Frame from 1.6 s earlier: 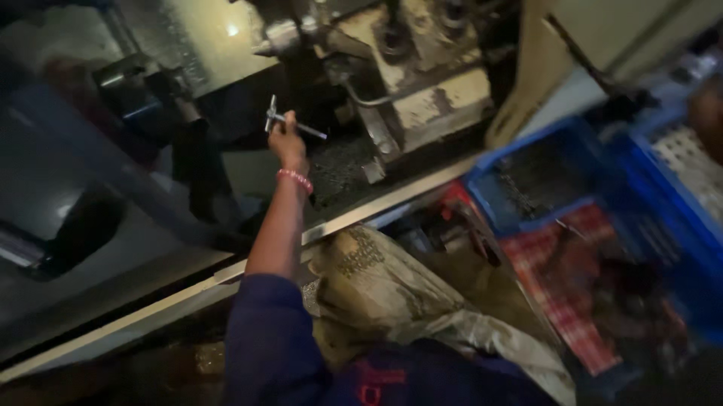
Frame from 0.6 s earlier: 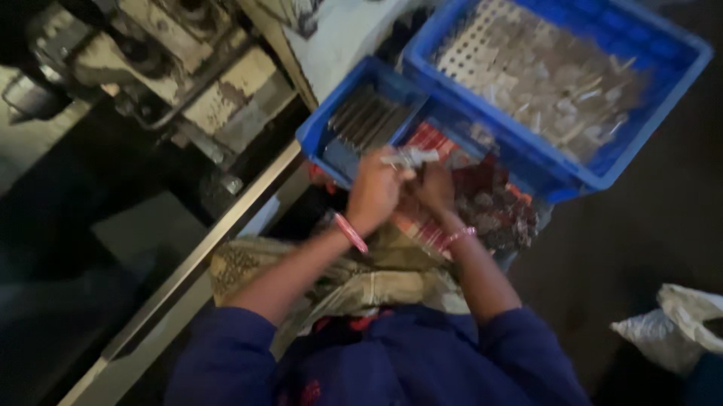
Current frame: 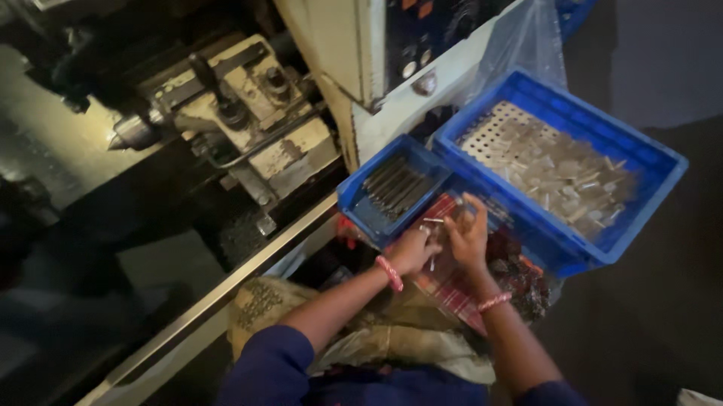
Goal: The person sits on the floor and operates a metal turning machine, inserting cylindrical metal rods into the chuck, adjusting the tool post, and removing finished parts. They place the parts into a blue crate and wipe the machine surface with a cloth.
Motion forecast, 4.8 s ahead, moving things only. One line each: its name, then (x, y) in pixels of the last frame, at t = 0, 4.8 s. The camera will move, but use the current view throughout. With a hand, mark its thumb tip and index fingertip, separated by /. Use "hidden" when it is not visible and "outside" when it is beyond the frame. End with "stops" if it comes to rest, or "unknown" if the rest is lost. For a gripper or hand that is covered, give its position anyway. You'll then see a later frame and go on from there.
shiny machined metal rod: (433, 250) (448, 243)
sliding lathe door with handle: (28, 316) outside
left hand: (440, 246)/(434, 237) outside
right hand: (445, 217)/(467, 194) (431, 73)/(434, 63)

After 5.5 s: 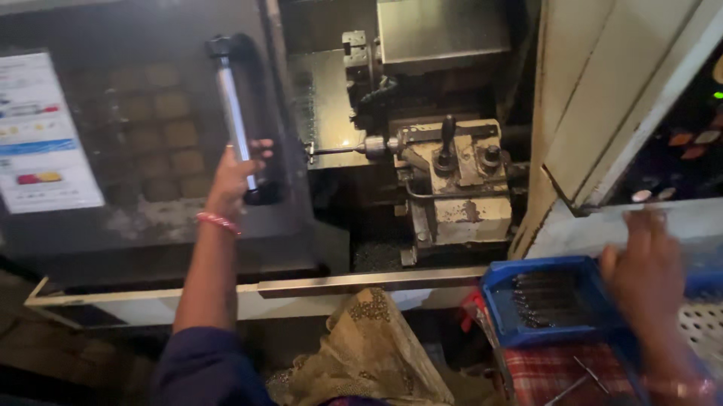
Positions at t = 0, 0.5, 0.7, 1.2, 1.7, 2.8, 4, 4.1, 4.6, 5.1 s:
shiny machined metal rod: (567, 390) (567, 390) (567, 390) (567, 390) (567, 390) (567, 390) (567, 390) (567, 390) (567, 390) (558, 403)
sliding lathe door with handle: (152, 147) (235, 166) (260, 173) (292, 167) (322, 163) (349, 252) stops
left hand: (261, 163)/(255, 142) (350, 155)/(340, 141) (389, 152)/(378, 142) (459, 156)/(453, 149) (508, 157)/(502, 145) (513, 238)/(513, 215) (476, 399)/(485, 396) (475, 399)/(478, 397) (467, 384)/(476, 383) (471, 382)/(483, 384)

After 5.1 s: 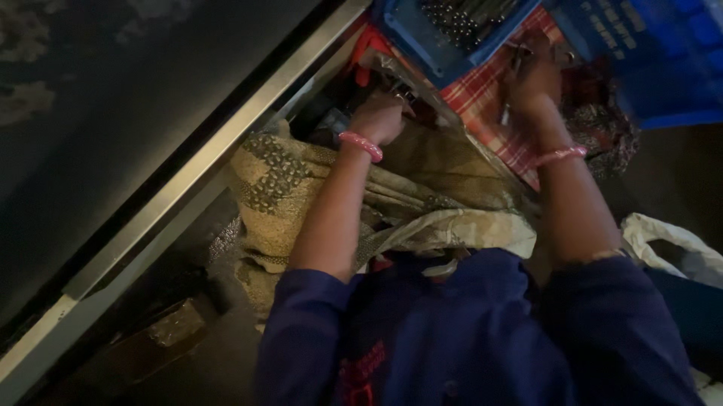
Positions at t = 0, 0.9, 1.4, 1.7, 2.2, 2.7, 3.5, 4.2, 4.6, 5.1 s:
shiny machined metal rod: (512, 88) (507, 32) (505, 80) (460, 99) (455, 101) (481, 97) (458, 110) (541, 105) (545, 100) (536, 105)
left hand: (397, 121)/(406, 112) (401, 120)/(402, 110) (423, 99)/(427, 87) (441, 114)/(445, 75) (437, 94)/(436, 79) (411, 70)/(409, 66) (439, 100)/(430, 92) (419, 83)/(413, 83) (418, 88)/(414, 87) (430, 103)/(425, 100)
right hand: (504, 63)/(529, 12) (512, 46)/(524, 49) (510, 92)/(521, 90) (473, 109)/(484, 109) (470, 109)/(480, 108) (489, 104)/(500, 103) (461, 114)/(467, 105) (525, 119)/(543, 96) (519, 121)/(536, 103) (517, 120)/(530, 110)

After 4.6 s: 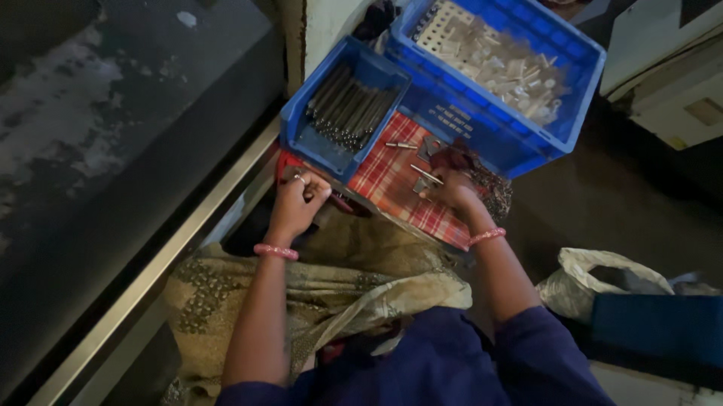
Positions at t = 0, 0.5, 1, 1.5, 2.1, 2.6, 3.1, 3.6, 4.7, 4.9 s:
shiny machined metal rod: (433, 178) (427, 182) (434, 168) (397, 196) (379, 204) (362, 213) (364, 222) (360, 219) (360, 225) (368, 224)
flat slotted metal gauge: (423, 187) (423, 191) (428, 180) (387, 206) (352, 203) (350, 207) (355, 212) (348, 215) (350, 218) (358, 216)
left hand: (328, 190)/(324, 190) (340, 199)/(336, 198) (368, 210)/(365, 200) (372, 211)/(373, 207) (336, 185)/(344, 190) (356, 202)/(364, 185) (355, 193)/(362, 203) (343, 193)/(351, 205) (349, 196)/(355, 207) (363, 197)/(360, 213)
right hand: (423, 198)/(432, 182) (420, 197)/(428, 187) (418, 185)/(431, 187) (382, 212)/(388, 209) (379, 208)/(379, 206) (363, 217)/(364, 214) (366, 222)/(367, 236) (362, 222)/(365, 227) (361, 224)/(356, 227) (367, 229)/(363, 226)

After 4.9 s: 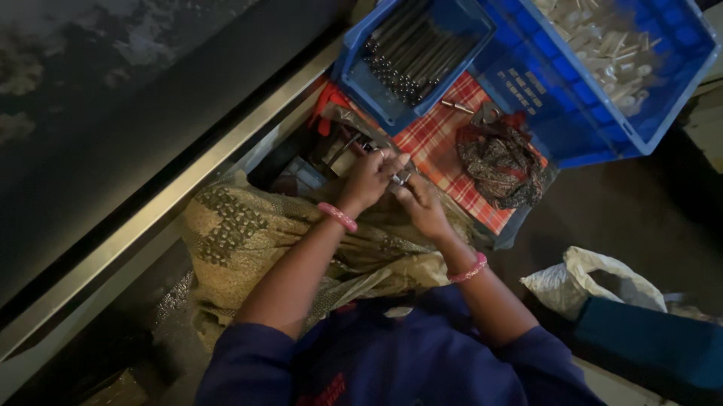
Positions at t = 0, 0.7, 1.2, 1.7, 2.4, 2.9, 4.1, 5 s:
shiny machined metal rod: (403, 185) (441, 191) (532, 166) (529, 175) (521, 179) (522, 177) (452, 187) (412, 200)
dark patterned rag: (500, 160) (500, 160) (515, 161) (536, 163) (533, 165) (533, 166) (539, 165) (539, 165)
flat slotted metal gauge: (399, 175) (376, 178) (370, 183) (435, 180) (495, 184) stops
square notched metal gauge: hidden hidden hidden (487, 158) (489, 158) (467, 170) (401, 172) (413, 190)
left hand: (407, 156)/(397, 172) (377, 150)/(373, 172) (377, 153)/(365, 175) (440, 178)/(430, 178) (485, 170)/(493, 158) (470, 173)/(464, 169) (396, 153)/(404, 168) (412, 172)/(415, 188)
right hand: (402, 190)/(397, 186) (421, 178)/(429, 196) (518, 161)/(533, 154) (525, 169)/(549, 163) (518, 174)/(544, 168) (519, 169)/(545, 164) (453, 195)/(461, 190) (410, 207)/(418, 194)

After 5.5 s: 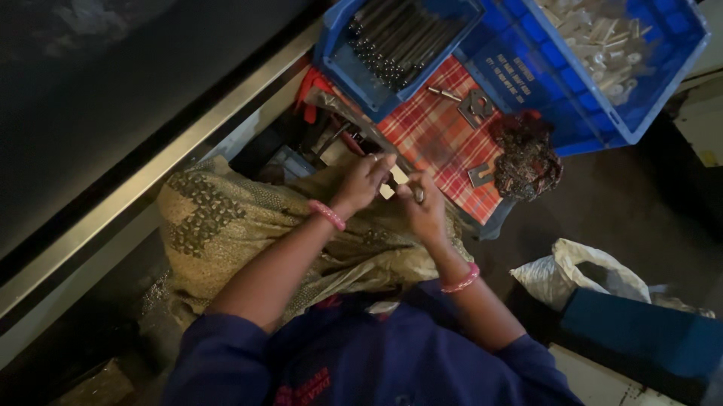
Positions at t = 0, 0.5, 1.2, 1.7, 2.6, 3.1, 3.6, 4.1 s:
shiny machined metal rod: (419, 196) (509, 168) (464, 125) (444, 157) (448, 164) (414, 170) (408, 170) (396, 174)
square notched metal gauge: (393, 182) (486, 162) (484, 156) stops
grey metal snap gauge with round hole: (474, 109) (474, 109) (475, 106) (458, 154) (384, 158) (385, 164) (387, 164) (391, 168)
left hand: (391, 157)/(388, 176) (397, 167)/(394, 168) (388, 161)/(385, 160) (400, 163)/(401, 163) (376, 136)/(390, 145) (378, 139)/(389, 145) (381, 139)/(392, 148) (385, 141)/(395, 155)
right hand: (400, 189)/(408, 190) (500, 161)/(506, 162) (454, 125)/(471, 115) (446, 162)/(443, 161) (443, 165)/(439, 160) (429, 178)/(414, 166) (424, 178)/(409, 165) (409, 194)/(400, 170)

